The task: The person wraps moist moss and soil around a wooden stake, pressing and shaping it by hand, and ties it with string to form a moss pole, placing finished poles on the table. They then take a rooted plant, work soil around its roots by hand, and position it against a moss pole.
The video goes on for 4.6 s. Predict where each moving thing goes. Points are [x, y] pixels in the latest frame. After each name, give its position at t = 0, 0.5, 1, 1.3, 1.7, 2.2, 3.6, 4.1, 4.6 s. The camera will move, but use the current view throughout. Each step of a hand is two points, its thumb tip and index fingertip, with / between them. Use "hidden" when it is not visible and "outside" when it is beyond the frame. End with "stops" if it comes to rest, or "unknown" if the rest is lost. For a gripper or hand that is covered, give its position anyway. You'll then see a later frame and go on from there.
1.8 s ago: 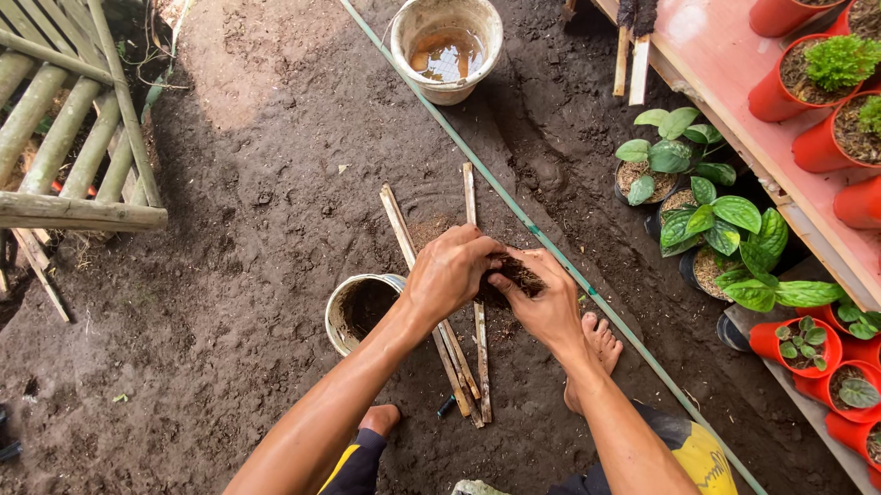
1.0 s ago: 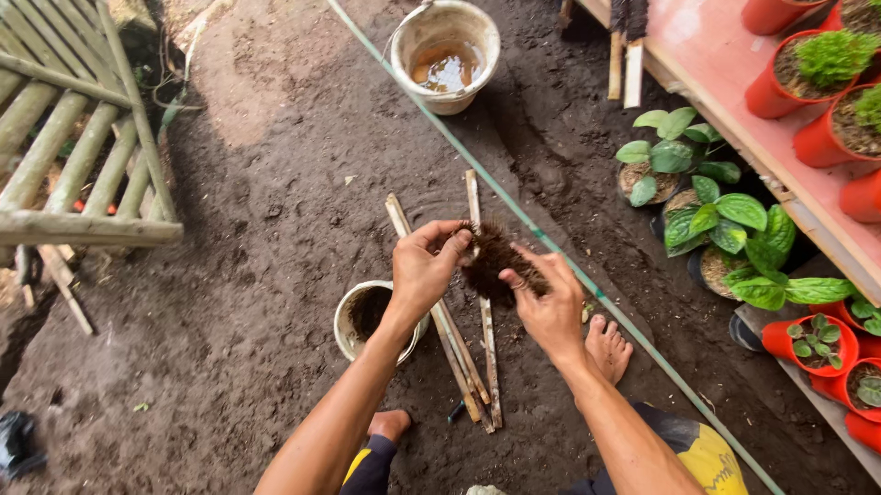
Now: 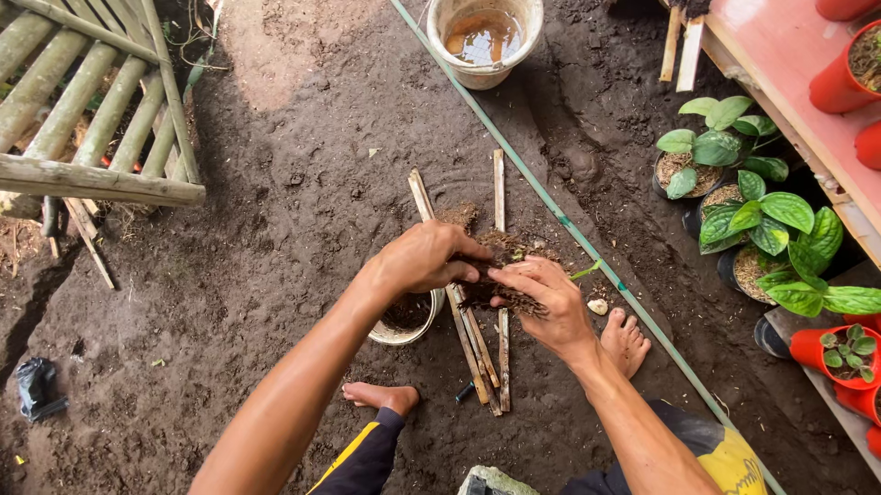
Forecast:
plant with soil-covered root ball and green shoot: [501, 271] [489, 264] [479, 268] [489, 274] [482, 271] [470, 270] [508, 293] [511, 299] [544, 260]
left hand: [479, 272]/[487, 257] [469, 239]/[473, 239] [448, 230]/[453, 228] [455, 267]/[459, 260] [452, 248]/[454, 244] [437, 246]/[434, 241] [454, 284]/[455, 274] [412, 283]/[415, 277] [373, 295]/[366, 286]
right hand: [504, 301]/[493, 277] [495, 296]/[492, 269] [484, 299]/[482, 275] [501, 303]/[488, 282] [484, 302]/[482, 277] [480, 300]/[473, 276] [529, 262]/[547, 277] [548, 249]/[556, 257] [588, 234]/[589, 250]

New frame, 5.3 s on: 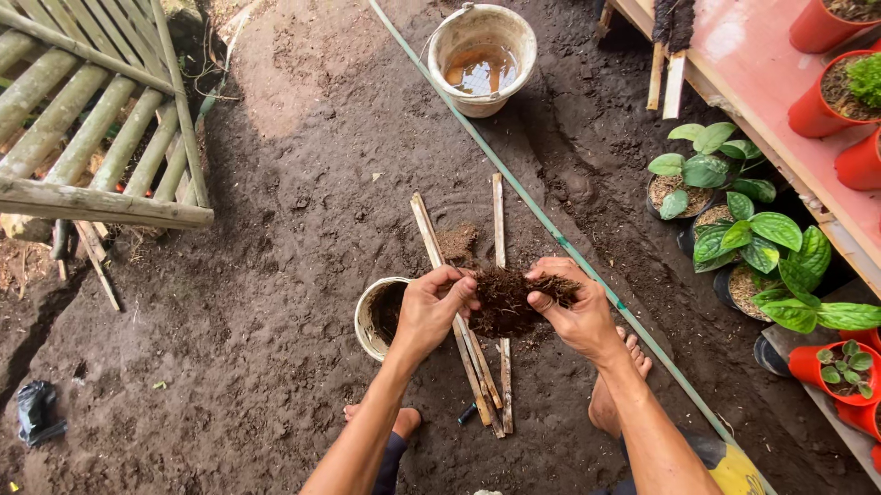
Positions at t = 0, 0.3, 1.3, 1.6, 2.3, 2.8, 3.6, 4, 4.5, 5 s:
plant with soil-covered root ball and green shoot: [511, 298] [491, 260] [524, 234] [525, 236] [509, 250] [516, 239] [619, 218] [568, 228] [543, 236] [536, 251]
left hand: [474, 278]/[476, 283] [506, 311]/[504, 301] [513, 290]/[497, 279] [519, 293]/[500, 302] [502, 299]/[506, 331] [496, 291]/[507, 315] [452, 300]/[456, 307] [388, 283]/[402, 284] [399, 298]/[387, 280] [527, 299]/[522, 262]
right hand: [529, 298]/[530, 274] [569, 264]/[531, 268] [559, 266]/[548, 260] [559, 265]/[553, 260] [560, 264]/[551, 259] [573, 257]/[555, 254] [646, 236]/[638, 234] [605, 237]/[599, 232] [585, 251]/[578, 243] [566, 261]/[561, 258]

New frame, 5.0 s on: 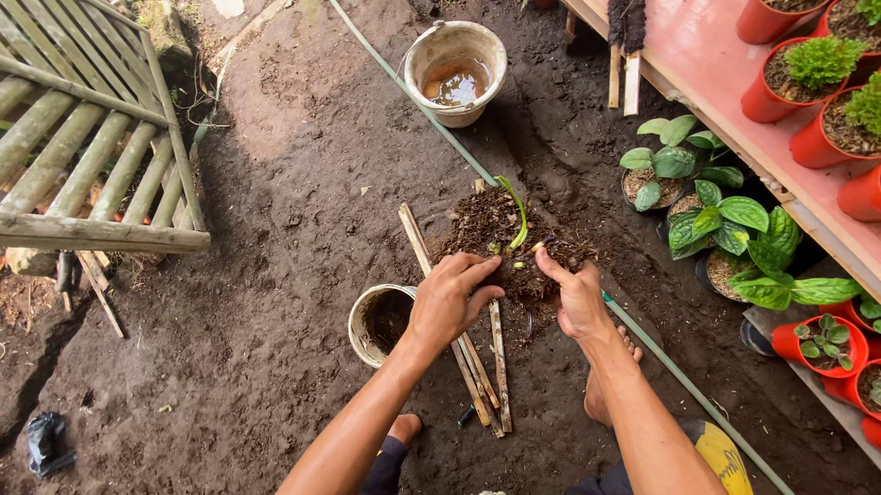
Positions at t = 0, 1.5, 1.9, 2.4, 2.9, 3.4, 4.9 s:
plant with soil-covered root ball and green shoot: [512, 245] [486, 266] [502, 248] [489, 261] [495, 260] [500, 266] [502, 266]
left hand: [504, 290]/[498, 256] [457, 280]/[467, 262] [476, 288]/[460, 243] [449, 258]/[453, 259] [501, 289]/[499, 260] [494, 291]/[498, 266] [496, 276]/[491, 271]
right hand: [542, 253]/[538, 251] [509, 288]/[515, 246] [549, 266]/[541, 241] [545, 273]/[528, 251] [524, 281]/[514, 259] [531, 288]/[510, 266] [531, 287]/[507, 274]

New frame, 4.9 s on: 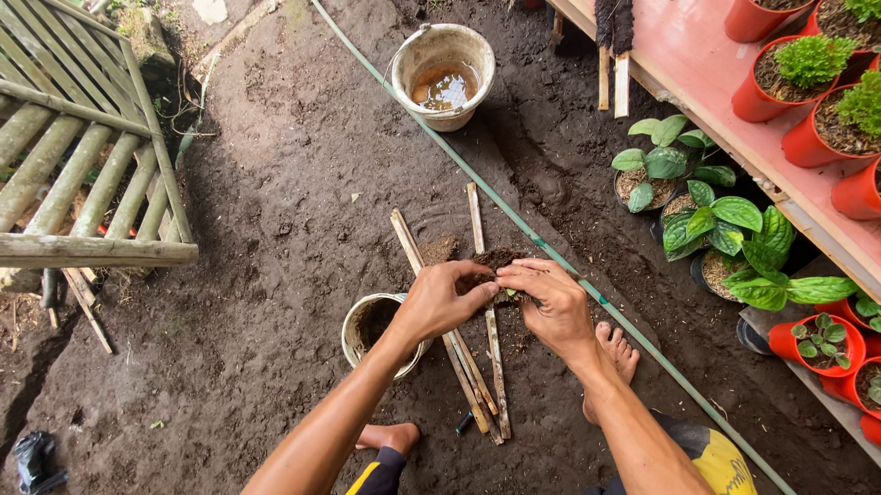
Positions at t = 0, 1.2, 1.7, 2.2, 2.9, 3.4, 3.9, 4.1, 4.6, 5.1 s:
plant with soil-covered root ball and green shoot: [496, 272] [501, 266] [492, 268] [544, 237] [483, 271] [466, 264] [483, 252] [464, 231] [494, 250] [520, 241]
left hand: [490, 283]/[484, 277] [476, 283]/[475, 286] [466, 287]/[469, 278] [372, 291]/[377, 280] [378, 313]/[377, 310] [449, 283]/[443, 265] [459, 280]/[436, 243] [446, 270]/[430, 242] [472, 280]/[429, 246] [497, 285]/[489, 264]
right hand: [526, 292]/[501, 280] [528, 289]/[501, 279] [528, 281]/[509, 271] [572, 250]/[574, 234] [527, 278]/[508, 270] [513, 298]/[508, 260] [541, 257]/[509, 263] [564, 250]/[503, 267] [521, 268]/[507, 261] [539, 261]/[526, 257]

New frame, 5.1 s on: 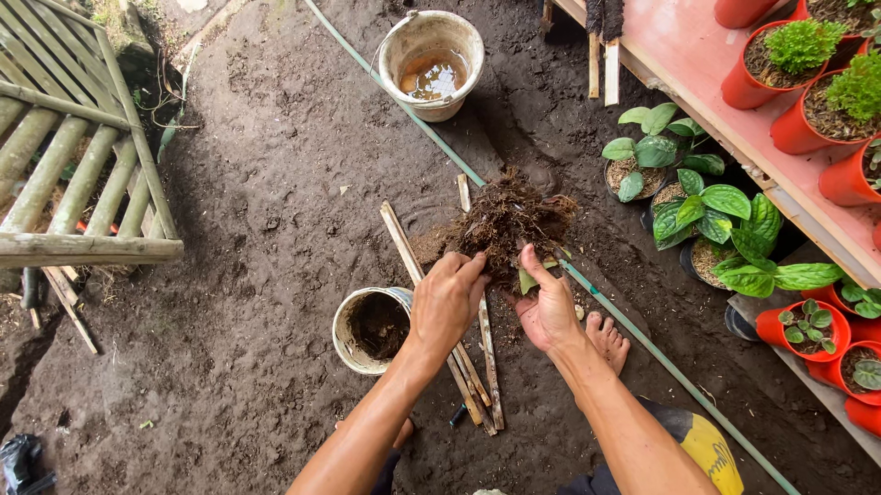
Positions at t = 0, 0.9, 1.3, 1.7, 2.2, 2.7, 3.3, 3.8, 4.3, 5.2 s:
plant with soil-covered root ball and green shoot: [511, 231] [508, 234] [508, 235] [506, 233] [499, 237] [495, 236] [525, 221] [492, 239] [487, 246] [473, 264]
left hand: [487, 276]/[480, 255] [467, 264]/[467, 256] [469, 257]/[459, 249] [456, 255]/[456, 247] [459, 262]/[446, 253] [448, 265]/[446, 262] [368, 282]/[366, 280] [383, 291]/[376, 275] [464, 283]/[484, 257] [454, 265]/[452, 257]
right hand: [530, 251]/[517, 248] [521, 255]/[512, 264] [524, 257]/[512, 260] [522, 256]/[510, 256] [516, 258]/[503, 261] [519, 261]/[511, 266] [553, 238]/[544, 249] [514, 257]/[507, 263] [504, 270]/[501, 278] [491, 280]/[487, 292]

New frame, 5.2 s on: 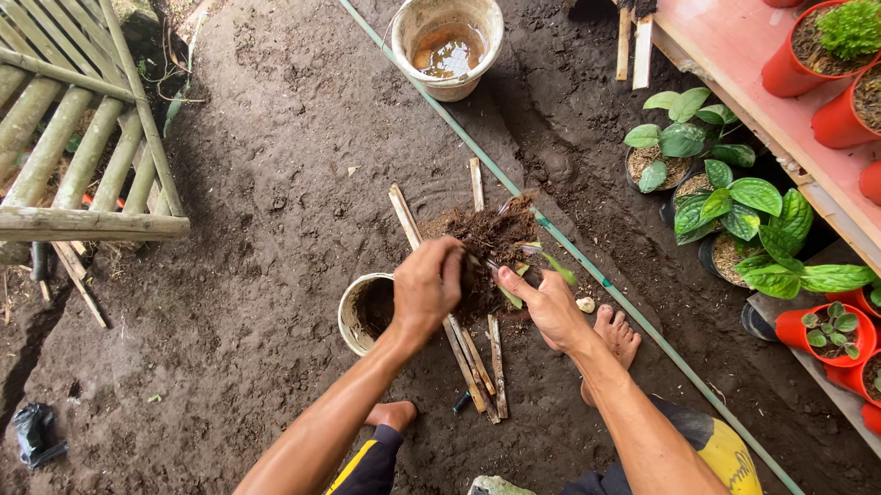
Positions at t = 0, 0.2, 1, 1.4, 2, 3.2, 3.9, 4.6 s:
plant with soil-covered root ball and green shoot: [485, 254] [488, 253] [486, 245] [492, 247] [491, 244] [492, 221] stops
left hand: [465, 255]/[464, 247] [472, 268]/[473, 245] [463, 267]/[483, 246] [462, 244]/[467, 235] [453, 231]/[453, 219] [458, 264]/[427, 221] [452, 229]/[448, 220] [467, 228]/[445, 244]
right hand: [504, 272]/[498, 284] [505, 268]/[504, 285] [502, 271]/[510, 293] [505, 271]/[525, 298] [510, 263]/[505, 278] [502, 271]/[502, 268] stops

